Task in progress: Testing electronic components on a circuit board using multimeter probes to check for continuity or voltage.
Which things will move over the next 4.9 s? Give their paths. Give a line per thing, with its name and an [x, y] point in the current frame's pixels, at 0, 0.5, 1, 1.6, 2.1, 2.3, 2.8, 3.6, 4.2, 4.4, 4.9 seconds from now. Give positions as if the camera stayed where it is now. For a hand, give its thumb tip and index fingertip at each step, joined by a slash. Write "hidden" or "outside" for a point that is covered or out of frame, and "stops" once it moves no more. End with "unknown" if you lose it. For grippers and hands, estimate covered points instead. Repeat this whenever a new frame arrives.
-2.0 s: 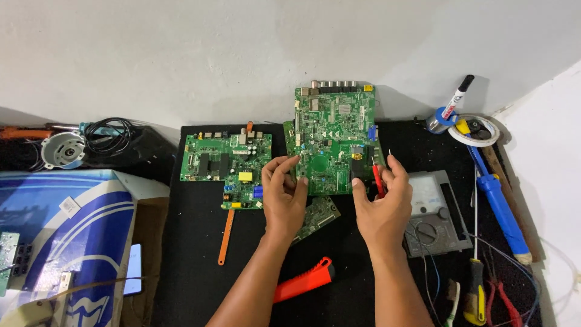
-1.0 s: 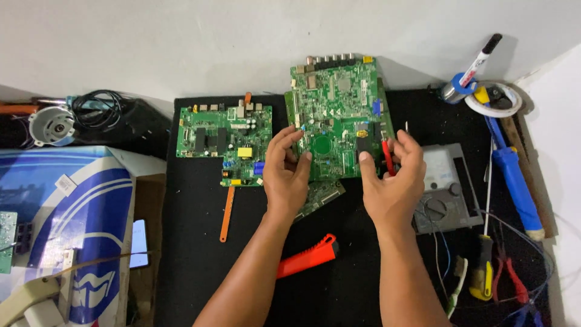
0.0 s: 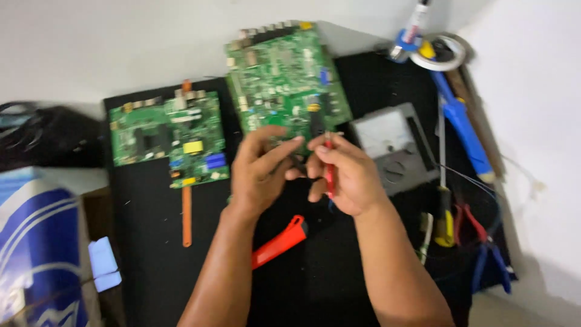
red multimeter probe: [330, 168] [358, 160] [430, 159] outside [482, 326] [458, 266] [415, 237] [344, 188] [353, 145] [347, 145] [346, 161]
black multimeter probe: [296, 161] [292, 151] [254, 131] [231, 139] [221, 170] [216, 176] [220, 161] [228, 152] [243, 149] [245, 149] [248, 148]
gray analog multimeter: [395, 150] [395, 150] [395, 150] [395, 150] [395, 150] [395, 150] [389, 156] [397, 138] [404, 125] stops
left hand: [290, 154]/[300, 140] [271, 140]/[273, 122] [257, 137]/[256, 121] [252, 152]/[255, 132] [232, 171]/[255, 153] [228, 171]/[253, 156] [232, 156]/[237, 140] [241, 147]/[244, 137] [260, 142]/[257, 133] [264, 141]/[259, 133] [265, 141]/[262, 132]
right hand: [321, 151]/[312, 145] [354, 138]/[342, 132] [465, 143]/[464, 124] outside [444, 312]/[460, 304] [428, 262]/[441, 247] [389, 212]/[411, 184] [339, 177]/[345, 142] [335, 134]/[327, 125] [332, 137]/[326, 126] [325, 157]/[323, 157]

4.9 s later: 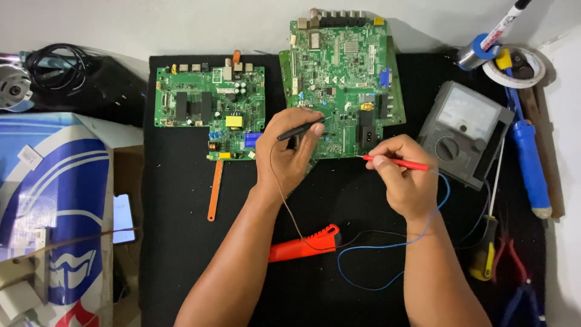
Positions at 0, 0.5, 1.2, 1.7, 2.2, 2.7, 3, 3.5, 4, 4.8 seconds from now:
large green circuit board: [339, 84] [339, 84] [339, 96] [338, 81] [335, 79] [328, 70] [332, 77] stops
red multimeter probe: [398, 163] [411, 158] [392, 154] [387, 149] [385, 152] [388, 150] [389, 157] [379, 162] [387, 164] [382, 164]
black multimeter probe: [300, 129] [299, 128] [298, 132] [292, 131] [288, 125] [297, 129] [301, 128] [302, 127] [304, 129] [306, 133]
left hand: [320, 125]/[318, 114] [316, 125]/[314, 114] [314, 132]/[319, 121] [306, 131]/[319, 118] [300, 120]/[304, 109] [312, 123]/[319, 114] [320, 125]/[319, 114] [326, 128]/[320, 115] [321, 129]/[320, 118] [322, 132]/[321, 125]
right hand: [376, 154]/[373, 154] [394, 145]/[385, 139] [362, 161]/[368, 134] [359, 152]/[367, 130] [358, 143]/[368, 125] [359, 137]/[365, 128] [369, 144]/[369, 135] [360, 149]/[362, 147] [366, 151]/[368, 154] [362, 152]/[363, 152]

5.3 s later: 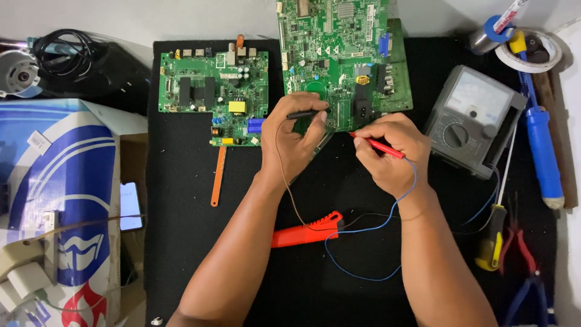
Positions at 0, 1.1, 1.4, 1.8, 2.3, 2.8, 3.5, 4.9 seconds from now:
black multimeter probe: [306, 114] [307, 114] [307, 112] [305, 110] [305, 109] [306, 105] [308, 102] [317, 92]
left hand: [321, 111]/[321, 104] [322, 113]/[320, 106] [320, 110]/[319, 102] [317, 108]/[317, 100] [317, 106]/[317, 99] [315, 105]/[316, 93] [315, 106]/[315, 83] [312, 107]/[316, 81]

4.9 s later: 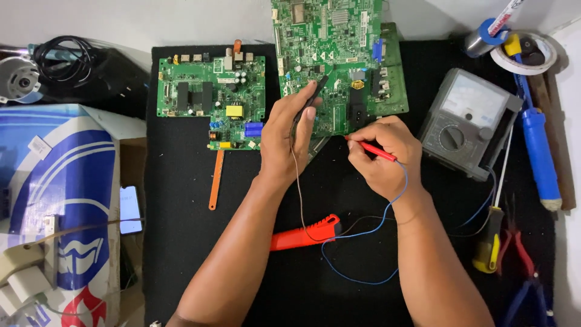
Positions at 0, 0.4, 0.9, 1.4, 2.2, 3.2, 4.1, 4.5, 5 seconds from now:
red multimeter probe: [372, 149] [372, 149] [374, 148] [375, 149] [374, 149] [375, 149] [383, 142] [380, 133] [372, 124]
black multimeter probe: [312, 96] [313, 95] [316, 95] [317, 94] [316, 95] [317, 96] [316, 96] [316, 99] [319, 109]
left hand: [307, 111]/[311, 85] [307, 110]/[313, 85] [311, 110]/[316, 87] [309, 110]/[316, 87] [313, 112]/[317, 88] [312, 112]/[319, 87] [310, 112]/[316, 86] [313, 111]/[318, 84] [314, 119]/[317, 96]
right hand: [354, 139]/[354, 137] [354, 140]/[353, 136] [356, 140]/[356, 137] [357, 141]/[356, 138] [354, 141]/[355, 139] [354, 142]/[355, 140] [365, 129]/[368, 128] [368, 125]/[372, 121] [366, 130]/[365, 121]

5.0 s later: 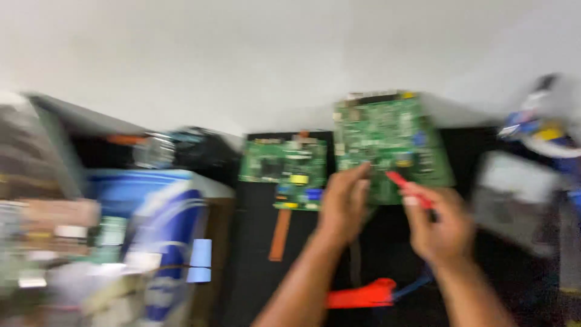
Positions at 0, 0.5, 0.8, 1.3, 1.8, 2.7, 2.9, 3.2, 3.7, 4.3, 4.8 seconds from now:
red multimeter probe: [410, 190] [403, 177] [402, 178] [397, 177] [398, 176] [399, 178] [400, 179] [420, 190] [417, 202] stops
black multimeter probe: [365, 176] [363, 167] [360, 174] [363, 168] [364, 167] [364, 167] [365, 168] [362, 165] [359, 167] stops
left hand: [360, 184]/[364, 167] [356, 178]/[362, 160] [359, 181]/[363, 162] [359, 182]/[360, 163] [359, 184]/[361, 164] [359, 182]/[362, 163] [360, 180]/[365, 161] [356, 176]/[359, 158] [353, 176]/[356, 159] stops
right hand: [406, 195]/[404, 187] [403, 186]/[403, 172] [398, 191]/[403, 171] [397, 195]/[402, 174] [396, 195]/[402, 175] [396, 194]/[399, 175] [397, 192]/[399, 175] [403, 187]/[416, 183] [404, 192]/[400, 190] stops

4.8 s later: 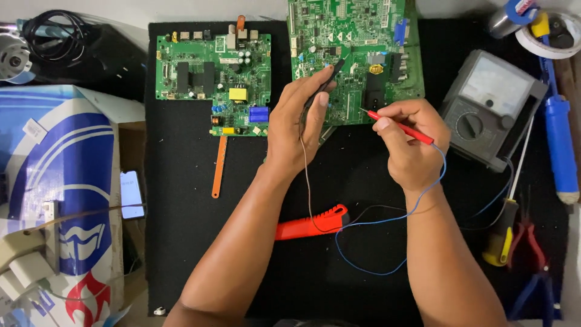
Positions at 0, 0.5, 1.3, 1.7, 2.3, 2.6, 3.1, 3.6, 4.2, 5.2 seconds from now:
red multimeter probe: [401, 127] [397, 127] [407, 126] [414, 134] [413, 131] [411, 123] [393, 116] [405, 116] [398, 119] [395, 122]
black multimeter probe: [328, 81] [314, 90] [307, 89] [302, 87] [299, 87] [299, 88] [290, 94] [303, 88] [305, 85] [310, 90]
left hand: [319, 96]/[328, 70] [308, 97]/[321, 79] [313, 92]/[315, 77] [308, 91]/[312, 80] [305, 88]/[309, 76] [306, 89]/[310, 78] [308, 94]/[308, 80] [311, 96]/[312, 82] [313, 88]/[318, 77] [316, 89]/[318, 78]
right hand: [381, 114]/[382, 110] [377, 114]/[378, 110] [393, 114]/[393, 107] [400, 122]/[400, 113] [400, 120]/[399, 110] [399, 112]/[397, 102] [391, 110]/[385, 102] [389, 107]/[388, 96] [379, 108]/[380, 98] [377, 110]/[380, 105]

